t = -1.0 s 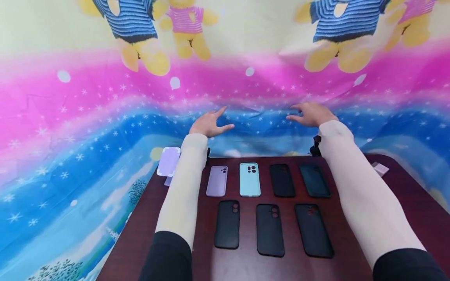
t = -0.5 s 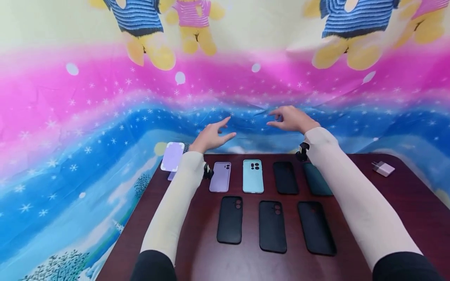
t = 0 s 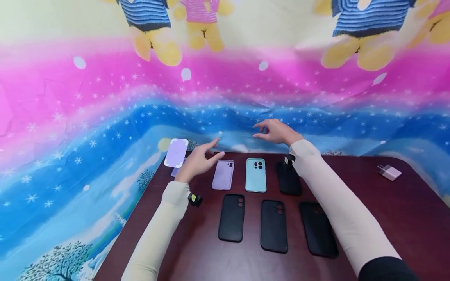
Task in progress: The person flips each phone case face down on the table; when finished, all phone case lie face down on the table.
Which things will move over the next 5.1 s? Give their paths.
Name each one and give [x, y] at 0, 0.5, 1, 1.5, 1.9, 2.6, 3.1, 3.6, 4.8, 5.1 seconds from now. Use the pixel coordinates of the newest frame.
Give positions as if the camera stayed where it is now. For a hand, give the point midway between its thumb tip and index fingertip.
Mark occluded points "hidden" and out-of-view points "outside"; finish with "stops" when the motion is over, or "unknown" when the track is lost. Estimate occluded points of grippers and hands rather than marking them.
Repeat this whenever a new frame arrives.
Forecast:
left hand: [225, 145] [217, 168] [212, 174] [215, 180] [216, 184] [218, 181] [219, 182] [218, 190] [219, 180] [220, 181]
right hand: [256, 133] [244, 142] [233, 153] [235, 158] [235, 163] [234, 164] [234, 164] [234, 165] [231, 152] [232, 151]

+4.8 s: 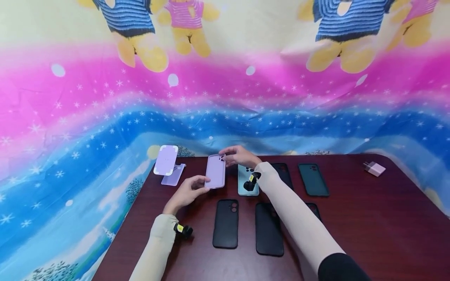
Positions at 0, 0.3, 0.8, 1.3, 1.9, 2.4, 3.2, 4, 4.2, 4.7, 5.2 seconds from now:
left hand: [211, 186] [211, 186] [214, 186] [214, 183] [215, 179] [211, 172] [207, 171] [208, 176] [209, 178] [210, 184] [208, 187]
right hand: [222, 157] [223, 155] [220, 156] [220, 152] [218, 150] [218, 151] [221, 153] [222, 152] [221, 154] [220, 160] [220, 166]

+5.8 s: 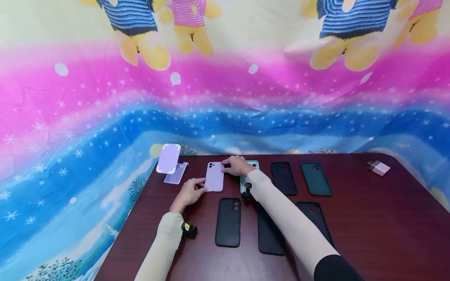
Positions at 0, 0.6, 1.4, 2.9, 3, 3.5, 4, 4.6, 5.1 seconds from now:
mint blue phone case: [246, 177] [246, 177] [246, 177] [251, 178] [251, 178] [252, 176] [251, 166] [249, 159] [249, 158]
left hand: [208, 184] [208, 184] [222, 170] [249, 193] [249, 194] [249, 191] [248, 178] [243, 169] [241, 166]
right hand: [223, 167] [223, 167] [244, 160] [259, 166] [259, 166] [261, 164] [260, 152] [260, 145] [262, 143]

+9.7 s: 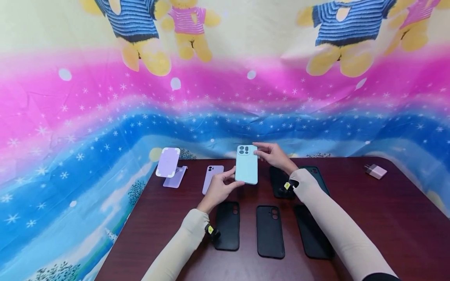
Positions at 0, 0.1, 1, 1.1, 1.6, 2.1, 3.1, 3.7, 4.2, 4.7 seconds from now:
mint blue phone case: [247, 164] [247, 165] [247, 178] stops
left hand: [243, 174] [243, 175] [244, 188] [245, 188] [245, 191] [244, 186] [283, 185] [284, 198] [282, 199] [281, 194]
right hand: [256, 148] [256, 149] [255, 163] [255, 163] [254, 167] [258, 162] [296, 168] [289, 168] stops

